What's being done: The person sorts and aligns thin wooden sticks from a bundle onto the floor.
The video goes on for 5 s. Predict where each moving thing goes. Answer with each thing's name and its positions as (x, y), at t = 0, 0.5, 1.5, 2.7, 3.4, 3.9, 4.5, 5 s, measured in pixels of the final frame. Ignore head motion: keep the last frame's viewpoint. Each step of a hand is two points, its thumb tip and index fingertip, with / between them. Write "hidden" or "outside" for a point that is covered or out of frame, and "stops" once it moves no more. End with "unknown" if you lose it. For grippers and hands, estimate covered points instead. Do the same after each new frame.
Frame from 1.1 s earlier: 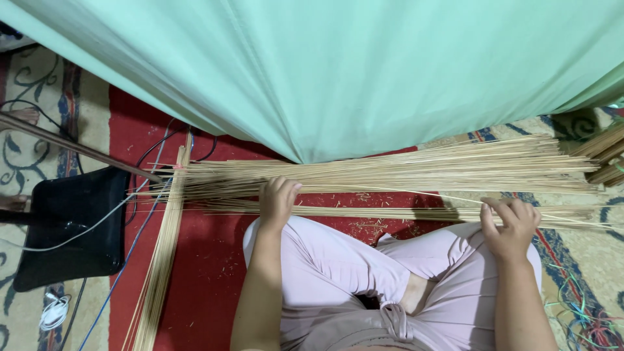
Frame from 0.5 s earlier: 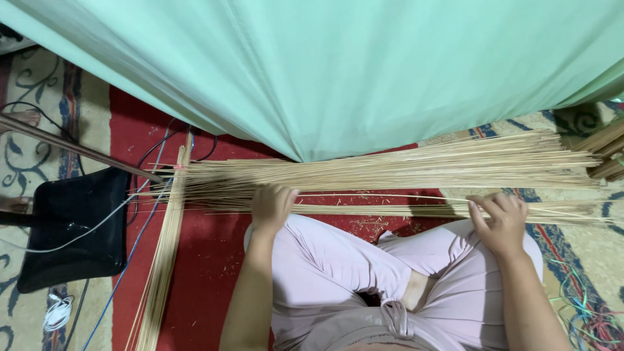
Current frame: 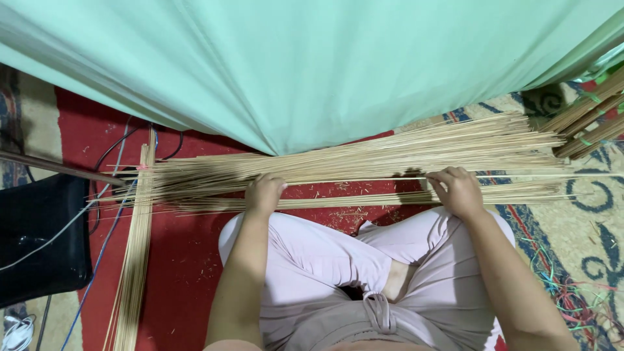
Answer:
thin wooden stick: (371, 179) (371, 194) hidden hidden hidden hidden hidden hidden
thin wooden stick: hidden hidden hidden (351, 167) (344, 185) (339, 186) (337, 185) (332, 186)
left hand: (284, 186)/(285, 185) (301, 200)/(297, 198) (307, 178)/(307, 177) (306, 169)/(307, 168) (314, 190)/(308, 188) (322, 190)/(315, 188) (319, 191)/(314, 186) (317, 186)/(315, 188)
right hand: (431, 181)/(429, 177) (425, 193)/(421, 189) (416, 179)/(415, 172) (413, 172)/(417, 161) (419, 185)/(419, 180) (419, 184)/(418, 180) (435, 180)/(435, 175) (438, 180)/(436, 179)

